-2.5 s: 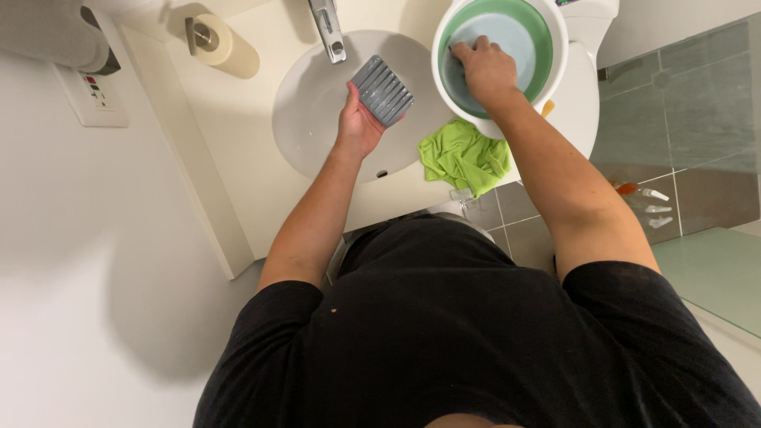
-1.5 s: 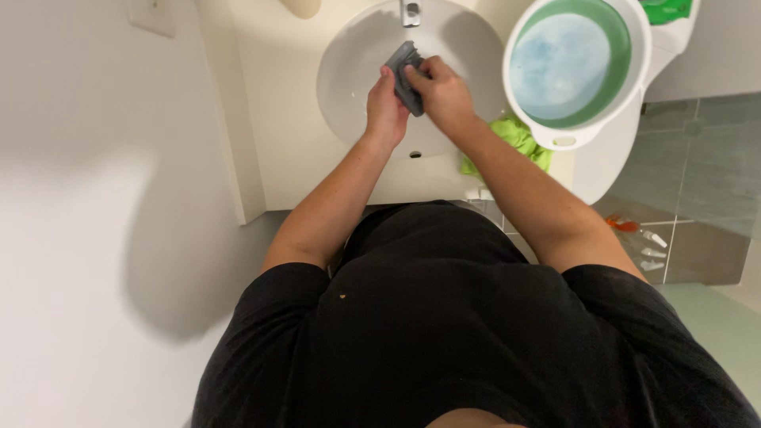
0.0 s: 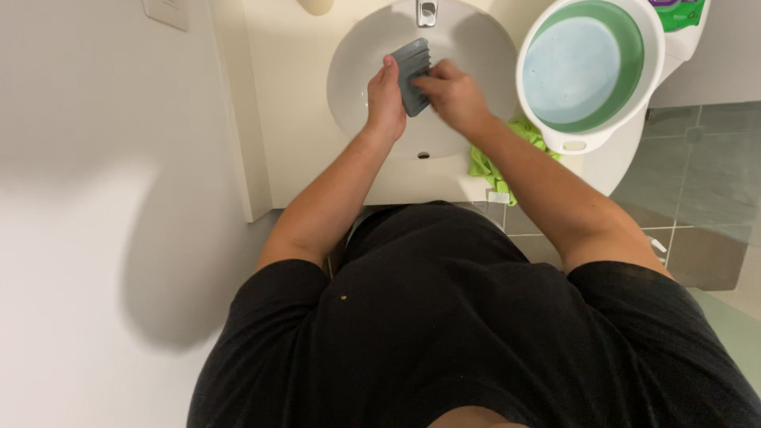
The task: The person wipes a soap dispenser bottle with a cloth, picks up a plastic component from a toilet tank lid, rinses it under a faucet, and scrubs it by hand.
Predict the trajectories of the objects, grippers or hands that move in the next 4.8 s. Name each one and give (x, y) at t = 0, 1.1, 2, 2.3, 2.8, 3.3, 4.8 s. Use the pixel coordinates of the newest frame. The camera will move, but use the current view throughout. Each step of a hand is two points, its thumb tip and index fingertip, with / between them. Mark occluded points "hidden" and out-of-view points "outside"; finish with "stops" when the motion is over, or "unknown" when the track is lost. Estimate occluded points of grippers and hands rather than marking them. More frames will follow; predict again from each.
gray ribbed soap dish: (411, 75) (412, 68) (416, 62) (414, 65) (414, 62) (414, 64) (434, 82)
dark gray scrubbing pad: (424, 88) (425, 88) (438, 84) (441, 87) (447, 84) (443, 78) (441, 49)
left hand: (386, 57)/(409, 58) (384, 53)/(409, 52) (385, 46)/(415, 42) (381, 48)/(412, 41) (380, 48)/(412, 42) (381, 49)/(412, 46) (423, 63)/(439, 69)
right hand: (426, 91)/(412, 82) (428, 91)/(418, 83) (436, 91)/(428, 82) (438, 91)/(429, 81) (446, 79)/(441, 71) (447, 85)/(437, 78) (443, 64)/(439, 47)

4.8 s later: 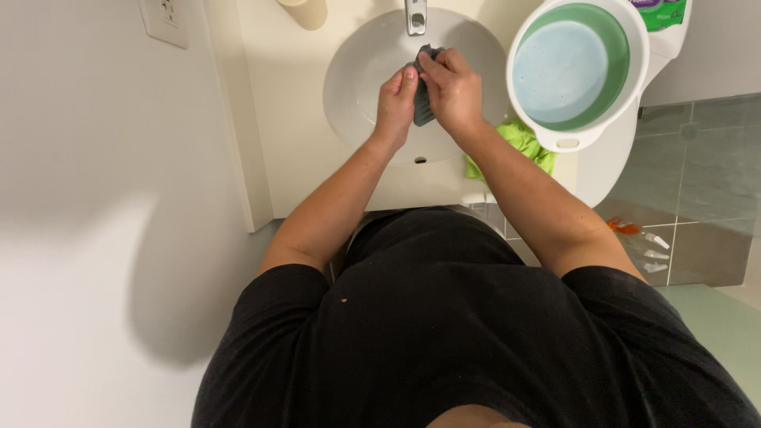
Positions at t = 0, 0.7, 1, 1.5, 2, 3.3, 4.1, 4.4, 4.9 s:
dark gray scrubbing pad: (428, 55) (420, 74) (431, 61) (428, 73) (439, 61) (436, 71) (434, 66) hidden hidden
left hand: (411, 69)/(427, 74) (403, 72)/(419, 75) (401, 72)/(415, 78) (410, 74)/(418, 85) (408, 72)/(415, 85) (409, 66)/(418, 80) (409, 66)/(423, 75) (400, 59)/(417, 63) (401, 52)/(420, 57)
right hand: (431, 69)/(426, 52) (421, 79)/(423, 72) (433, 70)/(429, 61) (427, 84)/(425, 76) (435, 73)/(434, 68) (437, 75)/(439, 73) (434, 71)/(437, 71) (430, 82)/(430, 76) (433, 74)/(435, 70)

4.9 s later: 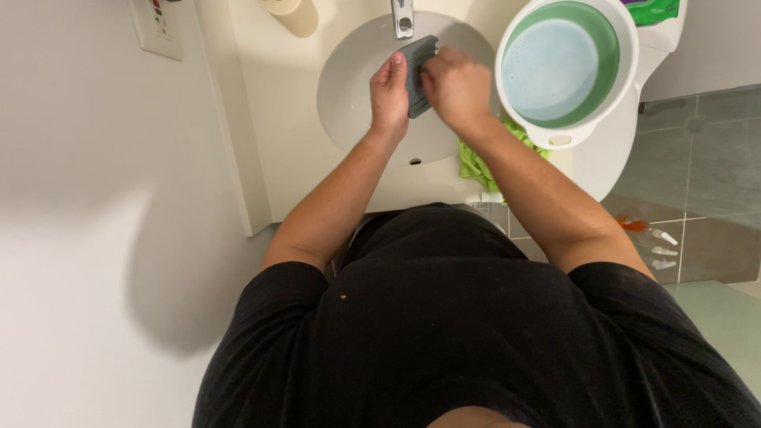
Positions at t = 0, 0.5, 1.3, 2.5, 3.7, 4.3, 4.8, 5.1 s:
gray ribbed soap dish: (417, 75) (414, 73) (412, 73) (413, 65) (418, 68) (422, 67) (422, 62) (422, 60)
dark gray scrubbing pad: hidden hidden (432, 68) hidden (444, 60) stops
left hand: (397, 54)/(416, 58) (391, 56)/(411, 58) (386, 55)/(409, 52) (383, 54)/(407, 49) (387, 49)/(413, 44) stops
right hand: (428, 76)/(431, 72) (417, 77)/(421, 77) (434, 75)/(433, 69) (414, 80)/(414, 70) (438, 76)/(436, 69) (444, 70)/(445, 68) (425, 86)/(427, 81) (424, 89)/(426, 83)

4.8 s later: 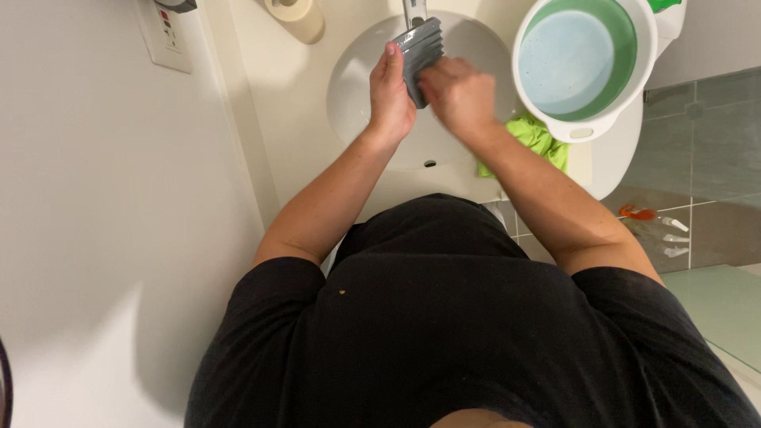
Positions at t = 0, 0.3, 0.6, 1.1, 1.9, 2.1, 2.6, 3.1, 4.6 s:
dark gray scrubbing pad: (445, 60) (447, 59) (449, 59) (431, 83) hidden hidden hidden (444, 52) hidden
right hand: (424, 83)/(426, 78) (423, 87)/(424, 81) (446, 74)/(448, 65) (440, 85)/(440, 84) (429, 76)/(430, 71) (423, 88)/(421, 80) (428, 79)/(427, 75) (441, 66)/(442, 59) (420, 89)/(417, 85)

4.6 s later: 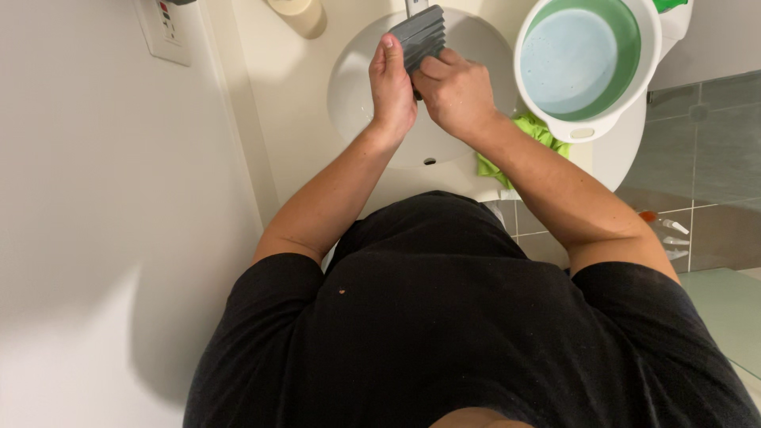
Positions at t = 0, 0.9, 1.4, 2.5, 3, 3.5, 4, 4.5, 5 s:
gray ribbed soap dish: (417, 46) (418, 48) (412, 48) (413, 47) (414, 44) (415, 46) (416, 52) (412, 59) (415, 63)
dark gray scrubbing pad: hidden (422, 88) (451, 50) (446, 58) (435, 69) (425, 80) (419, 82) (472, 55) (452, 64)
left hand: (383, 37)/(410, 33) (388, 41)/(413, 36) (373, 37)/(397, 27) (373, 34)/(404, 25) (371, 35)/(399, 24) (376, 37)/(400, 26) (375, 46)/(401, 38) (365, 47)/(397, 35) (376, 46)/(404, 43)
right hand: (424, 86)/(421, 82) (423, 83)/(421, 78) (450, 63)/(449, 58) (443, 71)/(441, 66) (429, 88)/(427, 80) (417, 78)/(418, 71) (417, 98)/(416, 83) (488, 42)/(475, 38) (445, 70)/(441, 39)

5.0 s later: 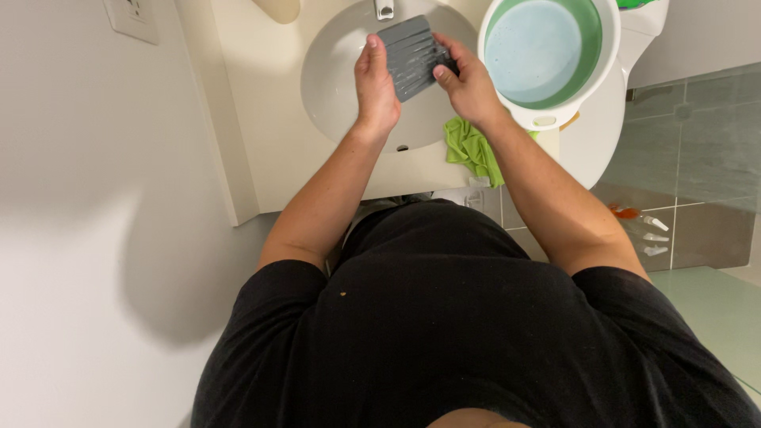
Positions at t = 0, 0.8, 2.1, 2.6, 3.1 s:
gray ribbed soap dish: (408, 57) (410, 50) (430, 74) (404, 63) (410, 48)
left hand: (368, 39)/(396, 37) (398, 49)/(410, 44) (431, 66)/(430, 59) (403, 51)/(396, 46) (407, 35)/(403, 34)
right hand: (437, 65)/(434, 34) (438, 76)/(436, 67) (492, 43)/(495, 19) (422, 9)/outside unknown

